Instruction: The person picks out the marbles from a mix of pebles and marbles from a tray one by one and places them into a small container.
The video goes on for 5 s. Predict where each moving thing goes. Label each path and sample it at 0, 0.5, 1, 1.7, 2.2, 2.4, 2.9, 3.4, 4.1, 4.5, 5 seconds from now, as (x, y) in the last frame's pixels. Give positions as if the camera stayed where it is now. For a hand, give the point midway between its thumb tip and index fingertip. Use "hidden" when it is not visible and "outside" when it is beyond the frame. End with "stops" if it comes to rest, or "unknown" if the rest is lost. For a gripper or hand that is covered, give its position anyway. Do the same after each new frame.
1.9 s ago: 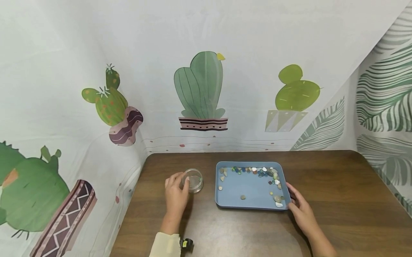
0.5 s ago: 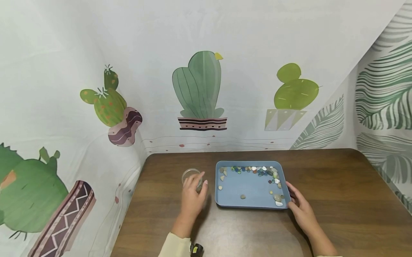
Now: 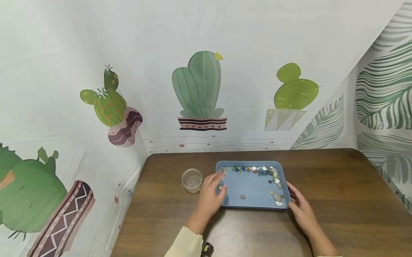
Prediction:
left hand: (226, 180) (235, 180) (238, 176) (241, 174) stops

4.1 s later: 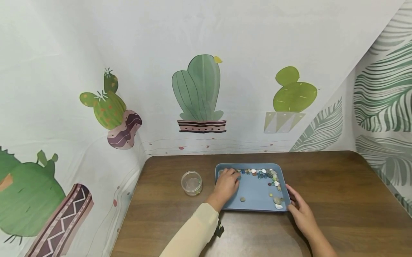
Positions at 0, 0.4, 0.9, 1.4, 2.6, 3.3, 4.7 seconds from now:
light green glass marble: hidden hidden hidden (235, 176) (198, 178) (188, 181) hidden
left hand: (241, 178) (241, 179) (242, 179) (239, 176) (201, 177) (188, 181) (191, 179)

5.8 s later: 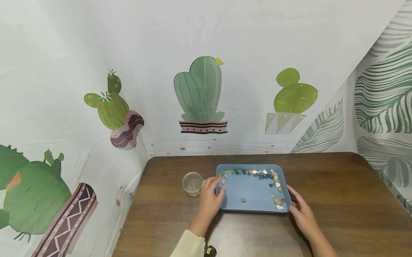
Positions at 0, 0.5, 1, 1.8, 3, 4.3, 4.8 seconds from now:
green glass marble: (233, 173) (233, 173) hidden hidden hidden (224, 169) (213, 172)
left hand: (225, 183) (230, 178) (234, 175) (236, 174) (235, 175) (226, 170) (214, 173)

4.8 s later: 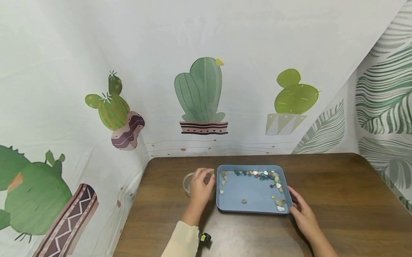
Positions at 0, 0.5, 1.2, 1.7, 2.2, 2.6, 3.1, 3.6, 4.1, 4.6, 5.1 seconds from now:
green glass marble: (213, 173) (199, 178) (193, 184) (193, 185) hidden hidden hidden hidden hidden (200, 183) (200, 183)
left hand: (215, 174) (201, 178) (194, 185) (193, 187) (193, 186) (192, 186) (198, 187) (213, 187) (225, 181) (235, 178) (238, 177)

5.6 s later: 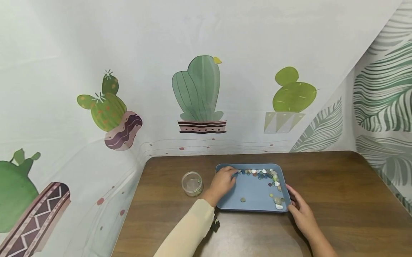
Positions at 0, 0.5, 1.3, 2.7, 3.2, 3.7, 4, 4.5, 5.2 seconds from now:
dark blue glass marble: hidden hidden hidden (225, 174) (213, 173) (199, 174) (192, 177) (188, 180) hidden
left hand: (238, 174) (238, 176) (239, 178) (228, 175) (214, 175) (200, 177) (194, 179) (188, 182) (187, 182)

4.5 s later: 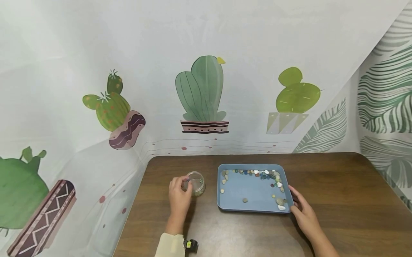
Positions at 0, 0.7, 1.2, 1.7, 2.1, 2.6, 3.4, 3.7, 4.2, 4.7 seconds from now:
left hand: (190, 182) (189, 182) (188, 179) (191, 178) (196, 178) (207, 178) (227, 178) (234, 178) (242, 177) (249, 176)

